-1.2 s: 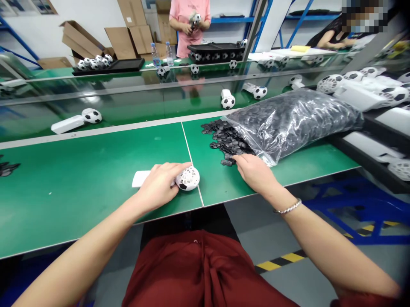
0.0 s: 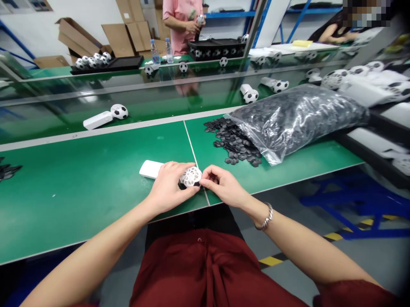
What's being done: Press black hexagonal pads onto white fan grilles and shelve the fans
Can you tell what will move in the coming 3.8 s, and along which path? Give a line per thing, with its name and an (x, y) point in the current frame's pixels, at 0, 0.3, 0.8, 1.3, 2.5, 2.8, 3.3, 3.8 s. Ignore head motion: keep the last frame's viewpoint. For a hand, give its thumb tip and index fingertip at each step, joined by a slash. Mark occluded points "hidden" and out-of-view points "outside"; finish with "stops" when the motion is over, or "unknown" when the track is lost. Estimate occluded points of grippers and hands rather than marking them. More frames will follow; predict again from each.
white soccer-ball handheld fan: (174, 174) (175, 173) (182, 169) (187, 169) (192, 170) stops
black hexagonal pad: (198, 183) (196, 184) (188, 190) hidden hidden hidden hidden hidden
black hexagonal pad: hidden (253, 163) (249, 166) (218, 175) (195, 190) (195, 190) (196, 190) (178, 196)
black hexagonal pad: hidden hidden hidden hidden hidden hidden (250, 162) (211, 181)
left hand: (198, 187)/(196, 167) (198, 191)/(196, 167) (194, 194)/(199, 172) (193, 197)/(201, 175) (197, 197)/(201, 176) (196, 195)/(201, 177) (201, 193)/(195, 173) (180, 198)/(186, 176)
right hand: (203, 179)/(207, 180) (251, 164)/(252, 162) (255, 165)/(246, 165) (219, 177)/(214, 174) (195, 190)/(199, 191) (193, 191)/(200, 188) (252, 163)/(251, 161) (214, 184)/(213, 184)

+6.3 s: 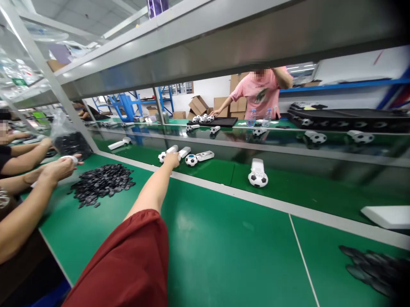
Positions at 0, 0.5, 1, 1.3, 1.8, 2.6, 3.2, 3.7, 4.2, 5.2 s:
white soccer-ball handheld fan: (178, 156) (186, 161) (208, 224) outside outside outside outside outside outside outside
left hand: (183, 159)/(181, 154) (190, 166)/(187, 160) unknown

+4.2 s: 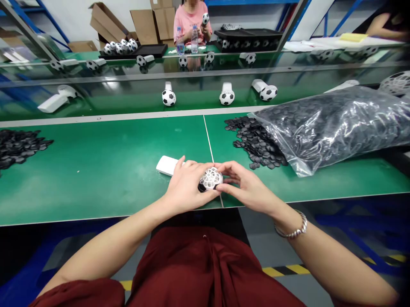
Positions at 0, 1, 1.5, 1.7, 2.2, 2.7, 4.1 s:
white soccer-ball handheld fan: (192, 174) (208, 172) (203, 170) (204, 169) (208, 164) (210, 170) (201, 172)
black hexagonal pad: (217, 186) (205, 193) hidden hidden hidden hidden hidden
black hexagonal pad: hidden (234, 178) (216, 191) (216, 193) (216, 190) (212, 194) hidden
black hexagonal pad: hidden hidden hidden hidden hidden (257, 163) (197, 183)
left hand: (220, 191)/(217, 167) (213, 200)/(220, 173) (220, 199)/(221, 178) (218, 198)/(221, 177) (218, 195)/(221, 179) (216, 201)/(219, 178) (201, 189)/(201, 171)
right hand: (218, 186)/(218, 174) (239, 176)/(235, 175) (218, 191)/(222, 190) (217, 193)/(222, 192) (215, 190)/(221, 189) (259, 165)/(257, 164) (201, 183)/(200, 185)

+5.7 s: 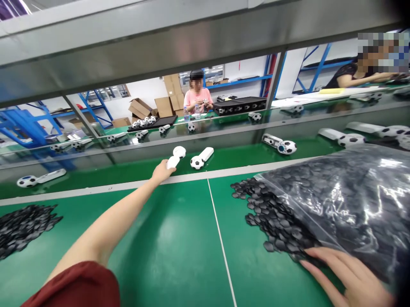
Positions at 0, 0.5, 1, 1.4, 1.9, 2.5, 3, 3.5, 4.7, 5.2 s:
white soccer-ball handheld fan: (176, 158) (193, 290) (197, 305) outside outside outside outside outside outside outside
black hexagonal pad: hidden hidden (309, 260) (290, 278) outside outside outside outside outside outside
black hexagonal pad: hidden hidden hidden hidden hidden hidden hidden (270, 244) outside outside
left hand: (175, 170)/(169, 162) outside/(180, 266) (212, 290)/(214, 243) outside/(227, 260) outside/(228, 262) outside/(227, 262) outside/(228, 265) outside/(227, 262) outside/(227, 275) outside/(229, 278)

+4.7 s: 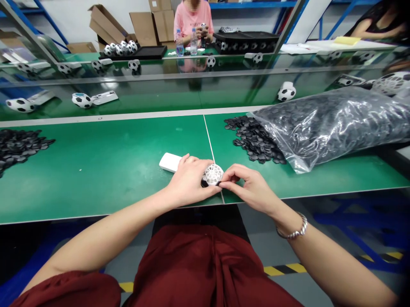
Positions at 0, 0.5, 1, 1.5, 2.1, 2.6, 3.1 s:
white soccer-ball handheld fan: (194, 169) (196, 170) (203, 167) (209, 167) (208, 167) (210, 168) (206, 164)
black hexagonal pad: (218, 183) (218, 185) (212, 188) (204, 190) hidden hidden hidden
black hexagonal pad: hidden hidden (253, 157) (232, 182) (217, 190) (216, 190) (198, 185)
left hand: (221, 189)/(216, 166) (219, 189)/(218, 167) (219, 193)/(220, 167) (212, 196)/(224, 176) (217, 195)/(225, 179) (218, 198)/(223, 174) (200, 189)/(207, 168)
right hand: (221, 183)/(223, 184) (230, 172)/(231, 167) (253, 158)/(255, 158) (235, 181)/(233, 182) (220, 189)/(222, 190) (243, 165)/(245, 166) (255, 158)/(249, 154)

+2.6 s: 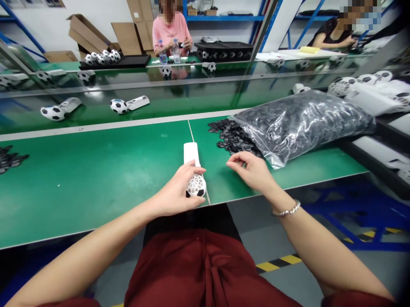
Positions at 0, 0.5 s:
black hexagonal pad: (201, 193) (184, 189)
left hand: (203, 200)/(206, 176) (185, 193)/(191, 172)
right hand: (226, 166)/(227, 166) (236, 158)/(231, 155)

